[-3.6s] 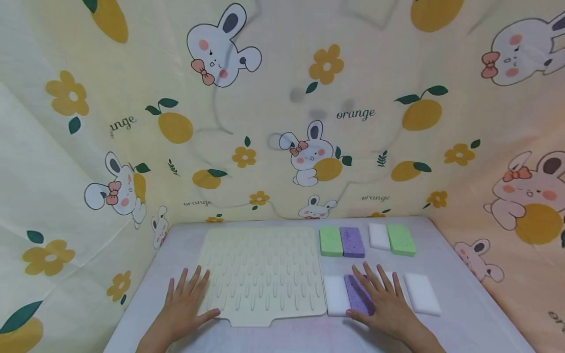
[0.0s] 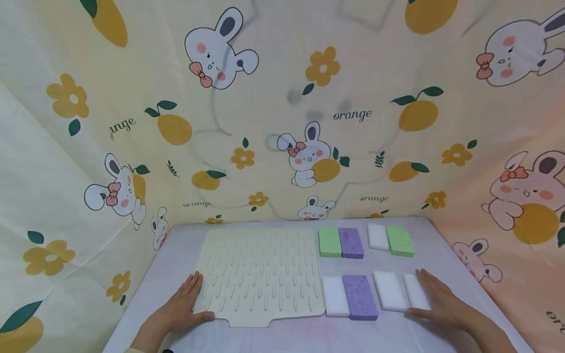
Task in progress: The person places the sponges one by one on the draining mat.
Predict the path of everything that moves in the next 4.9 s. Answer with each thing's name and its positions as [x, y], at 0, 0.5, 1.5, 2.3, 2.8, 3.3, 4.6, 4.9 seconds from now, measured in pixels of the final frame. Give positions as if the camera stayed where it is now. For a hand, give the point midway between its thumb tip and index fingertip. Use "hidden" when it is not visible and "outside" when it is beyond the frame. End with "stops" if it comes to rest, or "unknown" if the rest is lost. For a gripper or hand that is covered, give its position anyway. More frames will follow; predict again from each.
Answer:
white sponge: [418, 291] [420, 293] [417, 287] [416, 282] [404, 278] [387, 275] [354, 271] [344, 267]
right hand: [417, 290] [422, 293] [419, 284] [420, 282] [409, 278] [392, 273] [359, 269] [350, 266]

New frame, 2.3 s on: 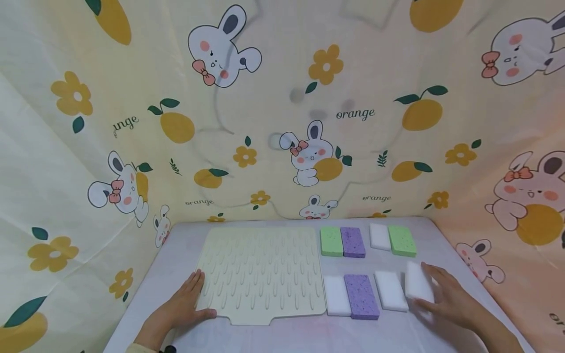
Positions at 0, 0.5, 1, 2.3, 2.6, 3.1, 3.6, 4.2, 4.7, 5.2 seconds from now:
white sponge: [418, 282] [406, 278] [389, 275] [356, 270] [346, 266] [331, 263] [318, 258] [303, 252] [295, 247] [286, 244]
right hand: [422, 282] [411, 278] [394, 273] [361, 268] [352, 265] [336, 262] [323, 257] [309, 252] [299, 247] [291, 243]

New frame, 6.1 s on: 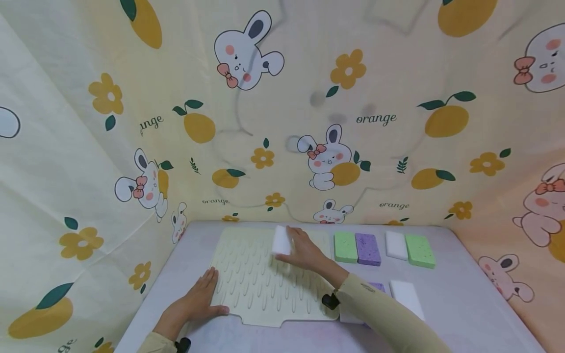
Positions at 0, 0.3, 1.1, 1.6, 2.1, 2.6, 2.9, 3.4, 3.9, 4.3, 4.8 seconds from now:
white sponge: [282, 240] [276, 240] [261, 238] [252, 236] [250, 235] [245, 235] [243, 237] stops
right hand: [287, 241] [281, 240] [266, 239] [258, 239] [256, 237] [251, 236] [249, 237] [249, 238] [253, 237] [260, 239] [280, 243]

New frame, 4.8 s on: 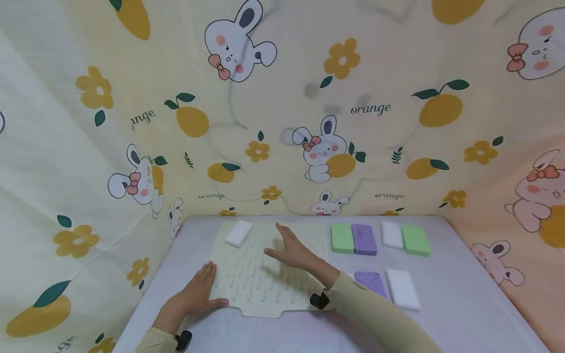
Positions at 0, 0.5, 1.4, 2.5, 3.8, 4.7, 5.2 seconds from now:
white sponge: [403, 289] [403, 289] [403, 289] [403, 289] [403, 289] [393, 272] [378, 267]
right hand: [276, 236] [302, 239] [352, 255] [400, 276] [408, 290] [399, 274] [385, 266]

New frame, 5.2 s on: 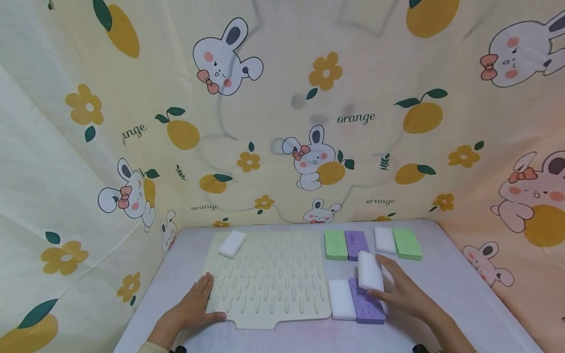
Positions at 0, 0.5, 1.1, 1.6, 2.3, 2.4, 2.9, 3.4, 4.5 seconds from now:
white sponge: [370, 272] [358, 268] [341, 263] [326, 260] [309, 256] [307, 256] [297, 255] [289, 253] [270, 249]
right hand: [377, 271] [365, 270] [349, 263] [334, 260] unknown

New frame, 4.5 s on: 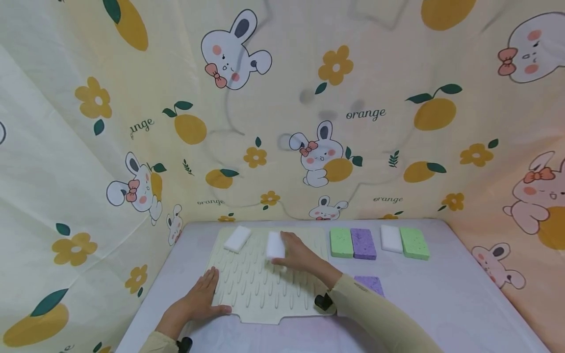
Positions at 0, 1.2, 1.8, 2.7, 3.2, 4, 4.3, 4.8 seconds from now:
white sponge: [275, 245] [262, 239] stops
right hand: [282, 246] [269, 238] [267, 238] [267, 237] [279, 234] [305, 232] [317, 234] [338, 237]

